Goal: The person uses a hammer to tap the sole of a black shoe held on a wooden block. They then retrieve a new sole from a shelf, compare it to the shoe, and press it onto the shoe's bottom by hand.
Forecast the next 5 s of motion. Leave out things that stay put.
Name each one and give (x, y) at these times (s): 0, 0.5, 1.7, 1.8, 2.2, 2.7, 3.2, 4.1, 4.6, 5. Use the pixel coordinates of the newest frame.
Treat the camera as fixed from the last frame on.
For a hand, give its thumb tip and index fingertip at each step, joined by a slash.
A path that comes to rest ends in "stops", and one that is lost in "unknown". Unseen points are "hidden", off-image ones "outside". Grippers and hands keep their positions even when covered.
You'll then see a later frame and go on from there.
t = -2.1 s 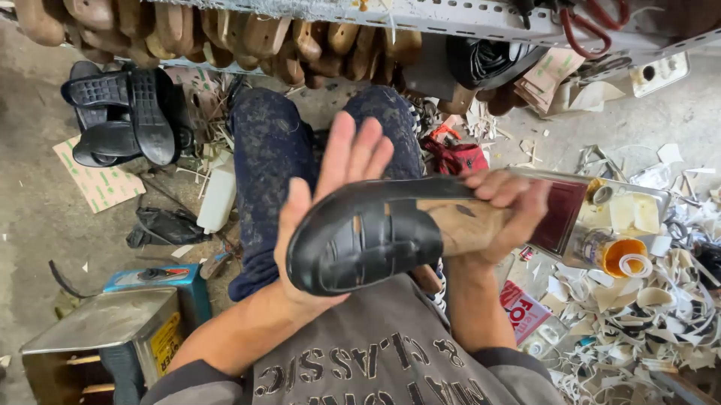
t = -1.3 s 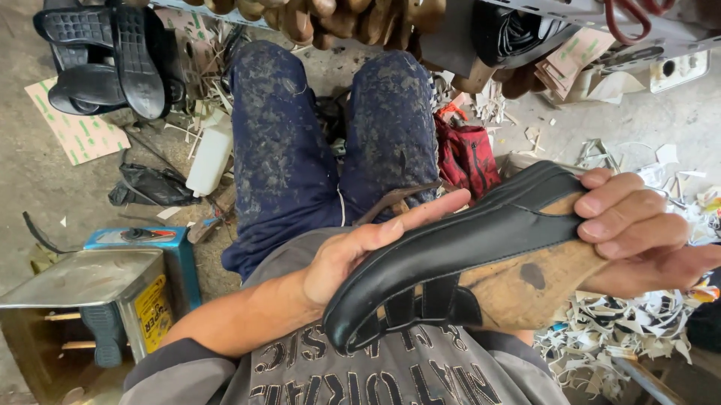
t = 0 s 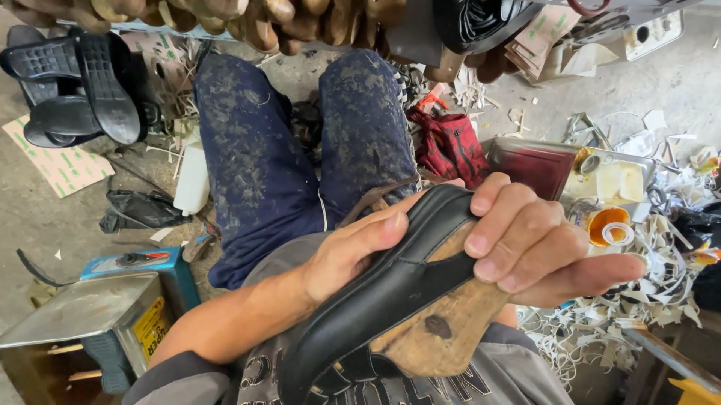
black shoe on wooden last: (400, 298) (384, 212) (336, 296) (336, 290) (336, 267) (309, 134) (322, 118) (325, 112) (277, 127) (280, 138)
cobbler's hammer: (381, 201) (381, 201) (381, 201) (381, 201) (381, 201) (381, 201) (432, 192) (404, 112) (406, 214) (406, 207)
left hand: (402, 217)/(452, 191) (310, 229)/(347, 105) (284, 242)/(352, 172) (293, 243)/(353, 183) (285, 220)/(358, 191) (277, 197)/(243, 141) (317, 150)/(294, 110) (310, 149)/(300, 122) (282, 154)/(278, 124) (230, 112)/(279, 99)
right hand: (640, 269)/(504, 285) (387, 264)/(396, 207) (389, 284)/(372, 275) (383, 288)/(368, 278) (373, 294)/(360, 260) (399, 194)/(418, 202) (416, 203)/(420, 183) (404, 118)/(400, 104) (394, 222)/(417, 236) (391, 209)/(419, 218)

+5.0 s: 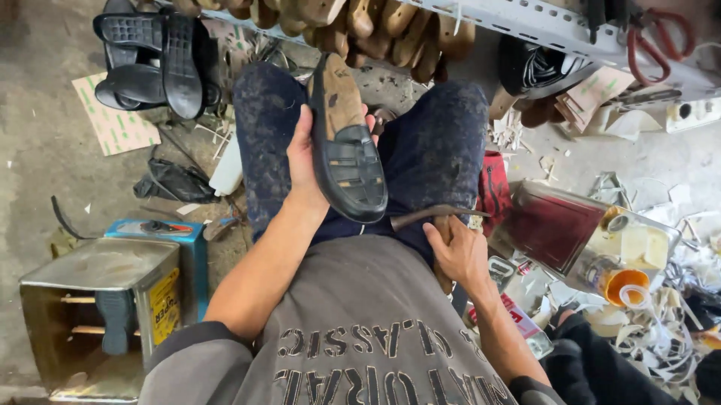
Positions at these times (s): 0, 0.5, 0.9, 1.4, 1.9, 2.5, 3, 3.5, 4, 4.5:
black shoe on wooden last: (346, 141) (337, 142) (361, 146) (402, 149) (388, 149) (391, 137) (388, 139) (385, 135) (389, 134) (392, 131)
cobbler's hammer: (443, 227) (441, 229) (443, 229) (528, 236) (538, 214) (504, 205) (488, 202) (491, 196) (499, 197) (502, 193)
left hand: (308, 109)/(354, 105) (301, 116)/(349, 118) (325, 145)/(385, 156) (440, 184)/(445, 139) (451, 177)/(435, 135) (457, 164)/(437, 133) (446, 168)/(436, 134) (451, 162)/(435, 131) (455, 162)/(437, 132) (456, 159)/(437, 129)
right hand: (424, 227)/(448, 241) (426, 227)/(449, 243) (428, 231)/(447, 246) (508, 235)/(501, 244) (516, 205)/(496, 213) (484, 192)/(493, 181) (473, 189)/(476, 186) (473, 181)/(480, 175) (482, 184)/(486, 179) (480, 184)/(488, 176)

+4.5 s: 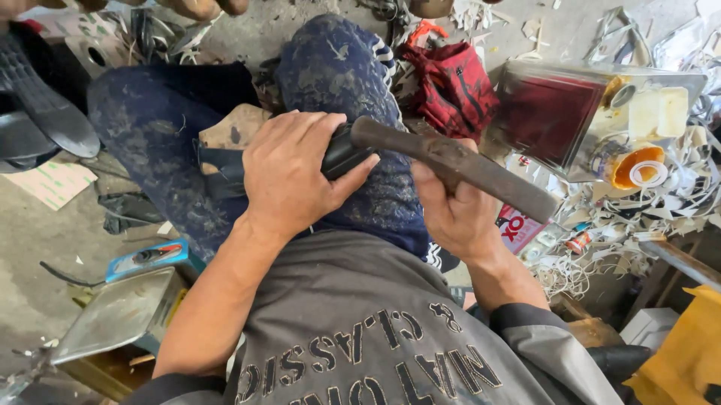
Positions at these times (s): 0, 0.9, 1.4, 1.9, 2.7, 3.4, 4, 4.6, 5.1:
black shoe on wooden last: (279, 150) (287, 148) (304, 166) (285, 214) (276, 212) (275, 213) (235, 241) (238, 241) (250, 233)
cobbler's hammer: (453, 169) (470, 157) (473, 146) (478, 301) (412, 295) (443, 294) (452, 296) (430, 322) (423, 335)
left hand: (377, 153)/(341, 117) (379, 151)/(344, 119) (373, 204)/(344, 148) (344, 250)/(320, 203) (335, 245)/(311, 202) (328, 249)/(301, 204) (307, 278)/(267, 248) (298, 302)/(277, 255) (307, 305)/(290, 246)
right hand: (421, 167)/(431, 148) (447, 152)/(437, 198) (453, 143)/(443, 157) (425, 292)/(426, 299) (380, 288)/(392, 264) (388, 276)/(404, 291) (401, 296)/(394, 302) (385, 320)/(396, 298) (380, 337)/(404, 304)

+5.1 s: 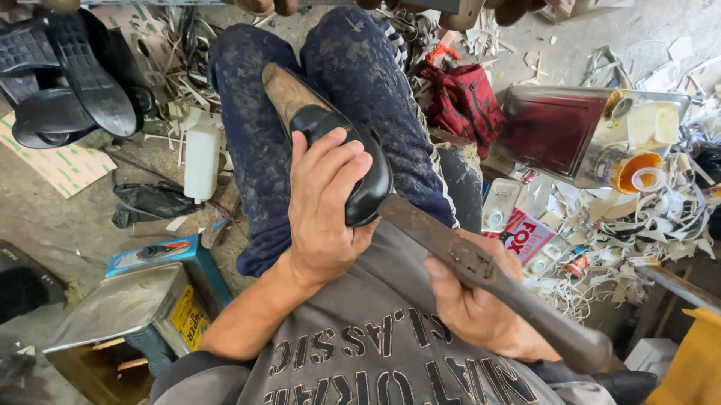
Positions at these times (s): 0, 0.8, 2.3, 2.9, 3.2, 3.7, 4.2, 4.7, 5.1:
black shoe on wooden last: (330, 143) (334, 139) (308, 142) (303, 142) (300, 138) (331, 136) (346, 127) stops
cobbler's hammer: (475, 264) (458, 293) (481, 251) (477, 207) (466, 189) (508, 135) (507, 147) (490, 156) (492, 135)
left hand: (376, 215)/(362, 162) (376, 192)/(371, 148) (358, 194)/(339, 148) (350, 196)/(325, 159) (345, 197)/(319, 160) (407, 145)/(380, 102) (422, 138)/(389, 100) (420, 134)/(392, 96) (421, 132)/(392, 96)
right hand: (434, 266)/(453, 241) (416, 283)/(434, 283) (438, 238)/(444, 233) (451, 202)/(435, 237) (439, 188)/(424, 205) (485, 133)/(459, 167) (453, 137)/(451, 135) (464, 150)/(463, 141) (466, 124)/(465, 132)

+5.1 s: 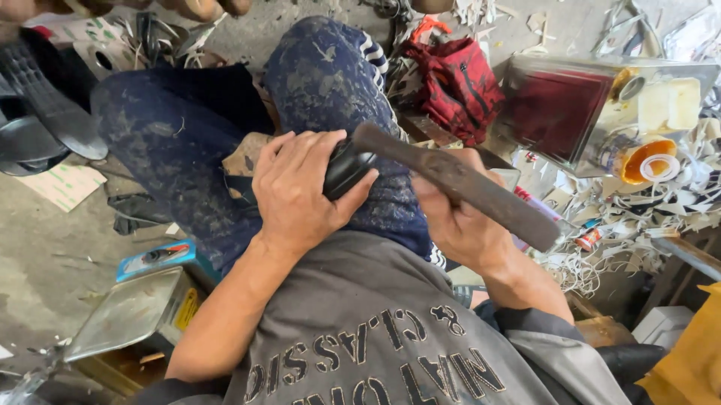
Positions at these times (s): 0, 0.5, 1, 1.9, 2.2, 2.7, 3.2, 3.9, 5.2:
black shoe on wooden last: (299, 169) (298, 168) (272, 236) (254, 260) (249, 250) (209, 298) (269, 256) (147, 169) (150, 245)
cobbler's hammer: (453, 182) (469, 131) (490, 282) (438, 273) (441, 261) (400, 207) (421, 213) (420, 221) (392, 329)
left hand: (379, 171)/(345, 132) (375, 181)/(341, 137) (339, 278)/(306, 235) (304, 297)/(270, 260) (295, 294)/(263, 256) (247, 358)/(200, 309) (193, 209)/(243, 185) (59, 184)/(93, 124) (36, 270)/(98, 220)
right hand: (422, 172)/(425, 176) (443, 130)/(433, 186) (434, 304)/(442, 305) (392, 283)/(387, 271) (391, 274)/(387, 284) (378, 207)/(380, 238) (405, 215)/(439, 213) (431, 194)/(441, 185) (283, 276)/(272, 240)

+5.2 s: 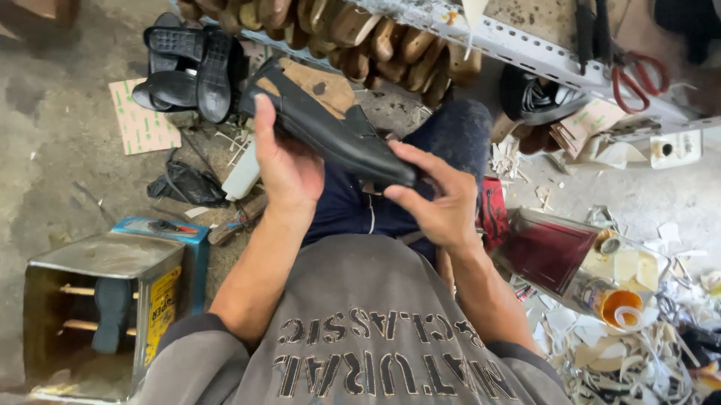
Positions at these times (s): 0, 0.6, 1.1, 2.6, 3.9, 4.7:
black shoe on wooden last: (327, 121) (401, 111) (393, 141) (401, 169) (385, 163) outside
cobbler's hammer: (443, 256) (437, 251) (471, 246) (525, 195) (475, 124) (428, 223)
left hand: (265, 96)/(291, 103) (381, 104)/(352, 72) (343, 113)/(340, 114) (391, 201)/(390, 149) (381, 189)/(364, 149) outside
right hand: (384, 187)/(398, 154) (420, 251)/(442, 251) (450, 238)/(465, 238) (510, 185)/(487, 207) (459, 122)/(464, 143) (416, 225)/(424, 237)

